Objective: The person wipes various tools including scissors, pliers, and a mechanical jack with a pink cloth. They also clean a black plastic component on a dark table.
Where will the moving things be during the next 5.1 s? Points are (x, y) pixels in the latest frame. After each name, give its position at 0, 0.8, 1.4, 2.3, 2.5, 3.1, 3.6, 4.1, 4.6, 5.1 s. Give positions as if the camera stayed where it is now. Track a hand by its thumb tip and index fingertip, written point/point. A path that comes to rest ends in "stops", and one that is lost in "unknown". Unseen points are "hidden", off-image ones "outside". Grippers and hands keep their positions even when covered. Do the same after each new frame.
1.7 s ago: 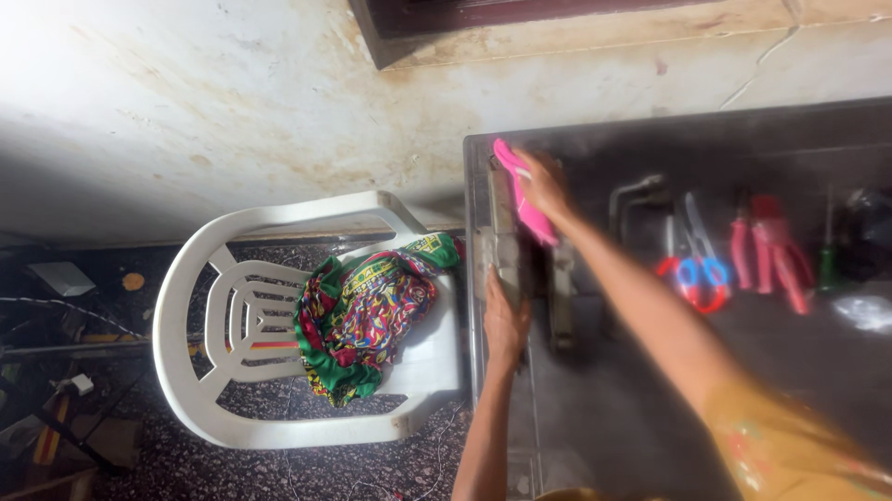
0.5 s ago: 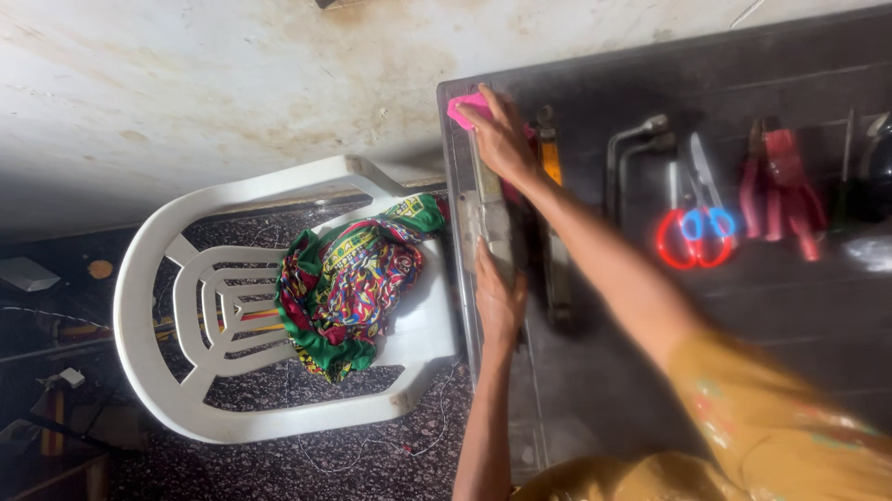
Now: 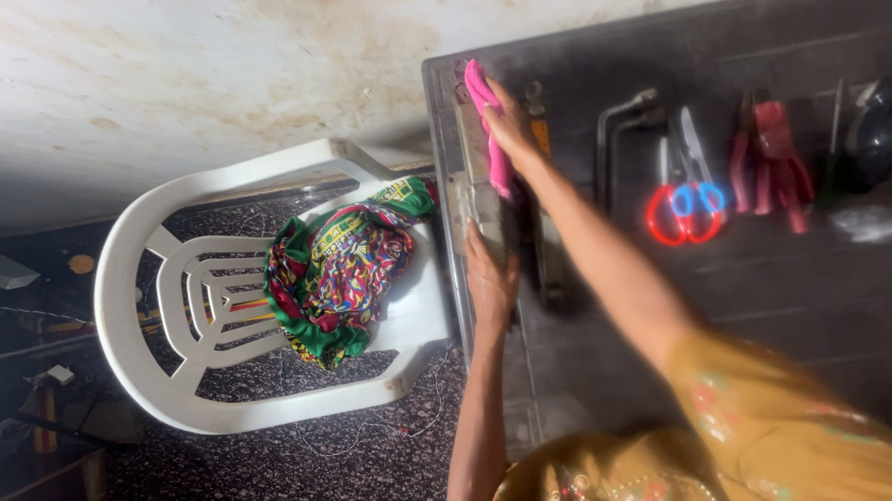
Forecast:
pink cloth: (488, 125) (488, 171) (495, 184) (504, 286) (503, 296) (548, 236) (562, 295) (555, 259) (624, 307) (624, 214)
left hand: (510, 254)/(465, 219) (490, 243)/(459, 224) (489, 242)/(461, 221) (483, 244)/(457, 222) (483, 245)/(455, 223) (531, 297)/(528, 277) (540, 320)/(517, 294) (540, 309)/(514, 290) (560, 264)/(526, 238) (562, 273)/(533, 241)
right hand: (487, 111)/(485, 79) (502, 194)/(494, 157) (508, 222)/(501, 175) (512, 284)/(511, 245) (515, 295)/(511, 258) (574, 256)/(545, 234) (565, 317)/(539, 301) (559, 282)/(524, 265) (618, 300)/(590, 285) (623, 199)/(596, 161)

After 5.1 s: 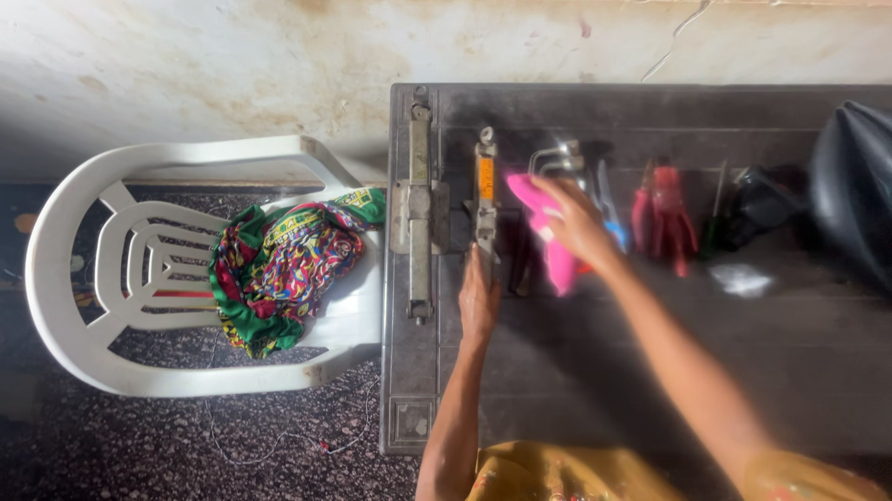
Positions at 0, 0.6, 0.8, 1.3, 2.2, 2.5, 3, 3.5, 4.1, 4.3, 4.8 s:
pink cloth: (546, 230) (499, 182) (498, 162) (513, 155) (500, 153) (501, 199) (493, 239) (488, 325) (557, 224) (566, 186) (551, 234)
left hand: (492, 281)/(470, 245) (496, 280)/(473, 244) (496, 279)/(474, 243) (493, 279)/(472, 246) (494, 284)/(470, 251) (489, 283)/(466, 252) (491, 286)/(469, 253) (470, 279)/(461, 255) (514, 314)/(514, 292) (508, 317)/(511, 291) (515, 310)/(515, 298)
right hand: (548, 218)/(529, 179) (501, 193)/(472, 194) (499, 175)/(471, 180) (477, 193)/(475, 192) (478, 209)/(474, 203) (501, 180)/(493, 154) (498, 233)/(503, 198) (491, 308)/(493, 280) (551, 215)/(542, 194) (540, 182)/(540, 163) (533, 250)/(518, 234)

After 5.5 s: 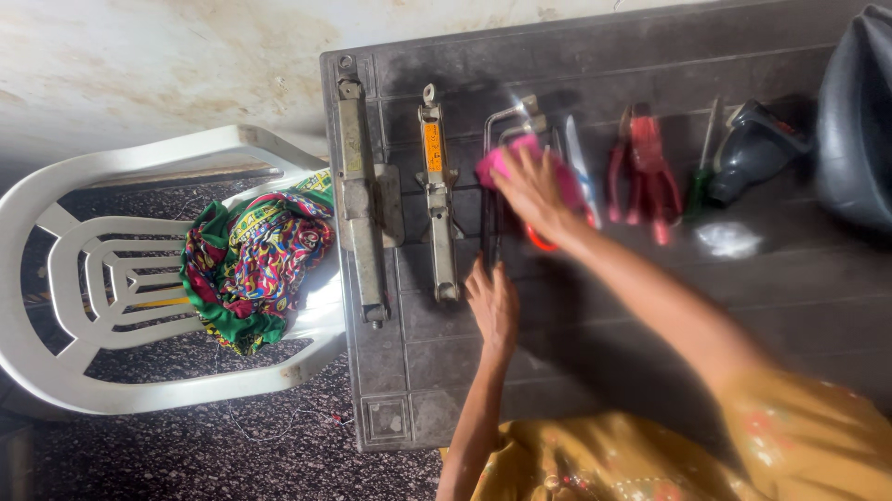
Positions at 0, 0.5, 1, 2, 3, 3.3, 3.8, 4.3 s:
pink cloth: (527, 167) (530, 166) (532, 226) (524, 129) (517, 247) (524, 289) (566, 177) (587, 217)
left hand: (502, 278)/(497, 262) (505, 282)/(496, 255) (505, 282)/(494, 255) (506, 283)/(497, 255) (501, 285)/(482, 270) (507, 291)/(483, 275) (571, 278)/(566, 245) (566, 276)/(567, 246)
right hand: (515, 187)/(497, 171) (520, 178)/(494, 165) (515, 251)/(492, 229) (512, 136)/(489, 113) (505, 273)/(482, 254) (524, 276)/(492, 260) (574, 171)/(541, 151) (563, 222)/(539, 197)

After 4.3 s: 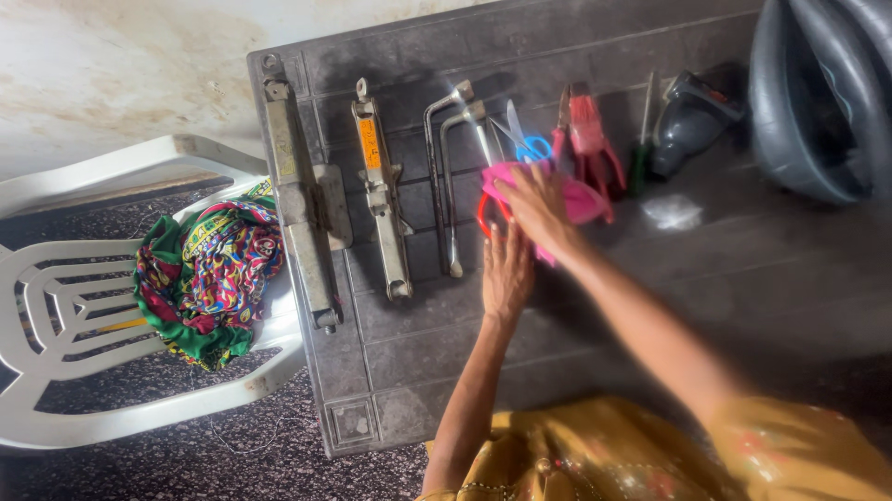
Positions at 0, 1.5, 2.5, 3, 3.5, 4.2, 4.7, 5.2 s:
pink cloth: (544, 198) (563, 246) (555, 150) (550, 151) (538, 147) (623, 116) (623, 261) (606, 273)
blue-handled scissors: (530, 143) (530, 143) (530, 143) (521, 133) (517, 134) (519, 130) (508, 142) (508, 142)
left hand: (529, 258)/(527, 228) (527, 258)/(518, 223) (547, 207)/(549, 191) (545, 189)/(541, 172) (540, 197)/(547, 156) (546, 195)/(537, 159) (580, 191)/(571, 179) (580, 194)/(557, 177)
right hand: (520, 205)/(495, 182) (564, 230)/(551, 193) (559, 132)/(558, 95) (554, 136)/(534, 106) (535, 126)/(520, 109) (626, 96)/(643, 66) (635, 247)/(632, 220) (607, 255)/(609, 228)

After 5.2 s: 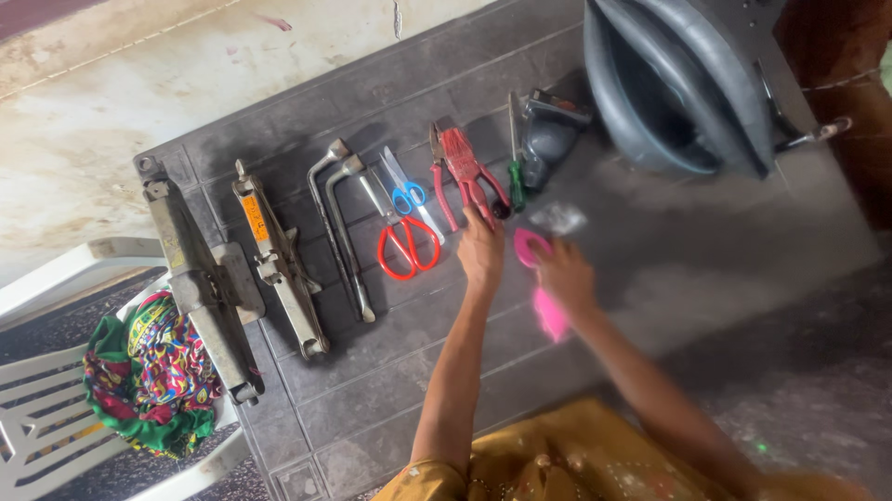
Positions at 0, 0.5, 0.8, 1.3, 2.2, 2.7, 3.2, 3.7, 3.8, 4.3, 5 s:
pink cloth: (544, 285) (538, 234) (517, 212) (455, 176) (456, 210) (477, 150) (499, 112) (461, 80) (464, 71) (433, 88) (411, 67)
red paintbrush: (464, 167) (437, 203) (432, 221) (440, 251) (434, 191) (456, 201) (460, 181) (480, 166) stops
left hand: (497, 220)/(472, 209) (475, 249)/(452, 232) (471, 272)/(448, 255) (480, 307)/(457, 293) (458, 256)/(450, 231) (472, 268)/(471, 247) (466, 264)/(456, 231) (483, 249)/(467, 230) (479, 258)/(465, 240) (464, 272)/(455, 257) (469, 275)/(458, 255)
right hand: (541, 268)/(533, 243) (539, 214)/(544, 182) (516, 189)/(514, 158) (453, 163)/(424, 146) (456, 202)/(432, 184) (478, 127)/(461, 96) (508, 98)/(507, 58) (465, 79)/(458, 45) (472, 60)/(460, 38) (438, 94)/(410, 72) (429, 93)/(392, 87)

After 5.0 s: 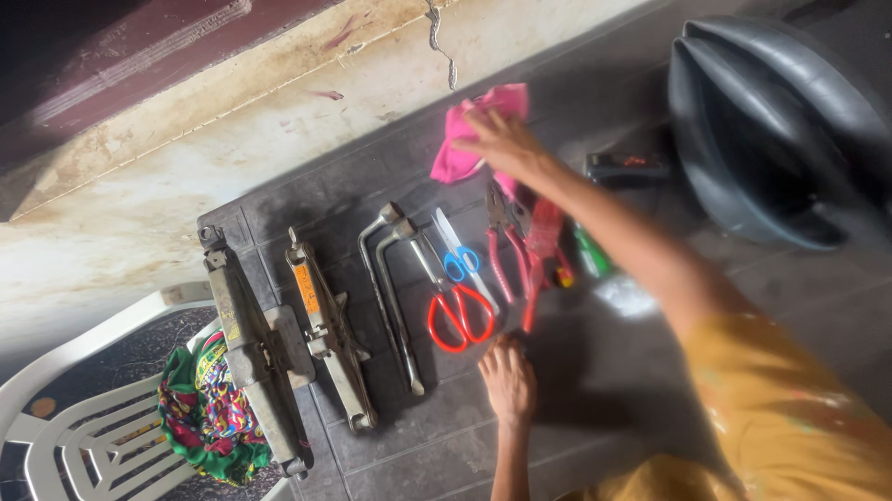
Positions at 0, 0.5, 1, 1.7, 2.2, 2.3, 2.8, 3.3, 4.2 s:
pink cloth: (478, 134) (571, 78) (523, 154) (684, 258) (719, 289) (720, 300) (707, 339) (694, 347) (701, 365)
left hand: (523, 358)/(513, 336) (523, 358)/(515, 336) (523, 361)/(516, 340) (532, 371)/(526, 350) (542, 385)/(524, 352) (541, 386)/(522, 352) (537, 387)/(519, 353) (538, 385)/(521, 350) (557, 391)/(558, 368)
right hand: (495, 160)/(456, 153) (576, 87)/(546, 59) (538, 146)/(526, 133) (698, 256)/(687, 229) (714, 313)/(701, 272) (713, 322)/(701, 280) (700, 359)/(687, 317) (686, 365)/(673, 325) (694, 377)/(668, 357)

